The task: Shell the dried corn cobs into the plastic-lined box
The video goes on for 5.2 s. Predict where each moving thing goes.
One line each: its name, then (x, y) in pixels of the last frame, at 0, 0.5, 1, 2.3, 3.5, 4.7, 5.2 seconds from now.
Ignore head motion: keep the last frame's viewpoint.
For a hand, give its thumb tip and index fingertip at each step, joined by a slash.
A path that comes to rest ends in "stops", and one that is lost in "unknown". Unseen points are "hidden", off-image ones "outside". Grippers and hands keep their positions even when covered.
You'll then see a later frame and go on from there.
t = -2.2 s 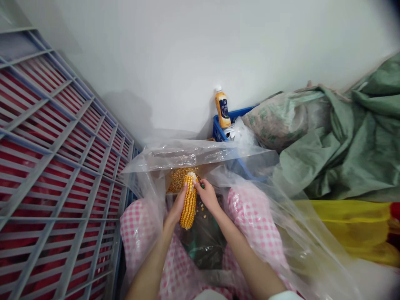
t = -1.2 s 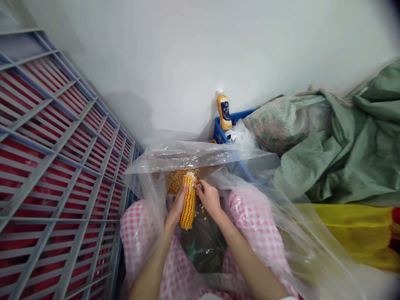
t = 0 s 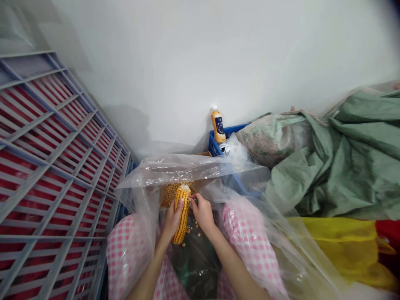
dried yellow corn cob: (181, 215) (181, 200) (179, 213) (184, 212) (178, 214) (181, 215) (181, 220)
small green-handled shelling pick: (194, 200) (195, 199) (204, 194) (198, 194) (194, 201) (190, 209) (194, 210)
left hand: (181, 201)/(184, 197) (184, 204)/(179, 197) (175, 197)/(180, 196) (184, 203)/(185, 197) (174, 197)/(179, 197) (179, 204)/(180, 207) (176, 202)/(184, 204)
right hand: (191, 199)/(189, 200) (191, 200)/(195, 204) (199, 191)/(197, 191) (202, 188)/(198, 196) (189, 197)/(184, 202) (190, 210)/(190, 217) (189, 209)/(191, 219)

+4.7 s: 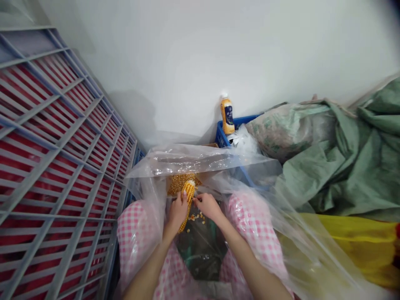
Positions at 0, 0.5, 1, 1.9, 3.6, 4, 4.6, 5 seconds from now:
small green-handled shelling pick: (196, 198) (200, 199) (200, 197) (199, 197) (201, 193) stops
right hand: (195, 199)/(195, 206) (195, 198)/(196, 207) (196, 198)/(197, 205) (197, 196)/(199, 199) (197, 191)/(197, 196) (198, 190)/(199, 196) (196, 189)/(194, 197) (196, 189)/(197, 198)

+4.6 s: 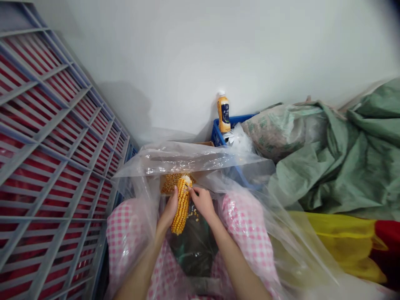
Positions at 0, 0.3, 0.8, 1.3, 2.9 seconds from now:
right hand: (190, 188)/(188, 196) (190, 187)/(191, 197) (187, 192)/(188, 198) (188, 188)/(191, 198) (196, 183)/(196, 191)

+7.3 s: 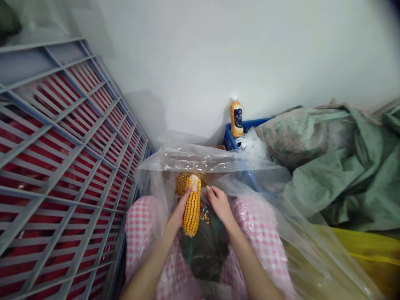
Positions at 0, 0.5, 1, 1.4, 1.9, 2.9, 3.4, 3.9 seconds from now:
dried yellow corn cob: (193, 206) (182, 181) (185, 181) (185, 174) (190, 185) (195, 184) (196, 190) (197, 192)
small green-handled shelling pick: (209, 189) (231, 178) (224, 182) (214, 184) (208, 186) (209, 184) (212, 183) hidden
left hand: (191, 187)/(201, 196) (189, 163)/(193, 171) (191, 156)/(200, 173) (187, 161)/(197, 169) (191, 163)/(199, 175) (195, 163)/(203, 172) (202, 170)/(207, 175) (207, 174)/(210, 171)
right hand: (208, 187)/(206, 196) (230, 174)/(228, 183) (225, 176)/(224, 185) (217, 175)/(218, 185) (211, 178)/(211, 184) stops

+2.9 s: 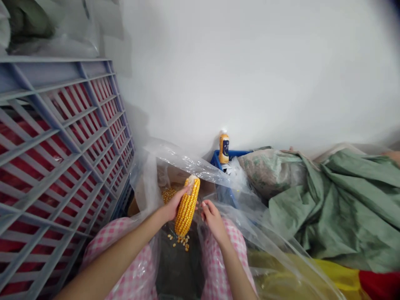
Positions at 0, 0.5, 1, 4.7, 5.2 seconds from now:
dried yellow corn cob: (188, 207) (187, 214) (188, 216) (180, 213) (180, 213)
left hand: (190, 185)/(196, 195) (196, 193)/(199, 198) (201, 198)/(202, 194) unknown
right hand: (203, 203)/(201, 208) (206, 201)/(203, 207) (205, 202)/(203, 209) (182, 235)/(189, 226) (182, 235)/(189, 225)

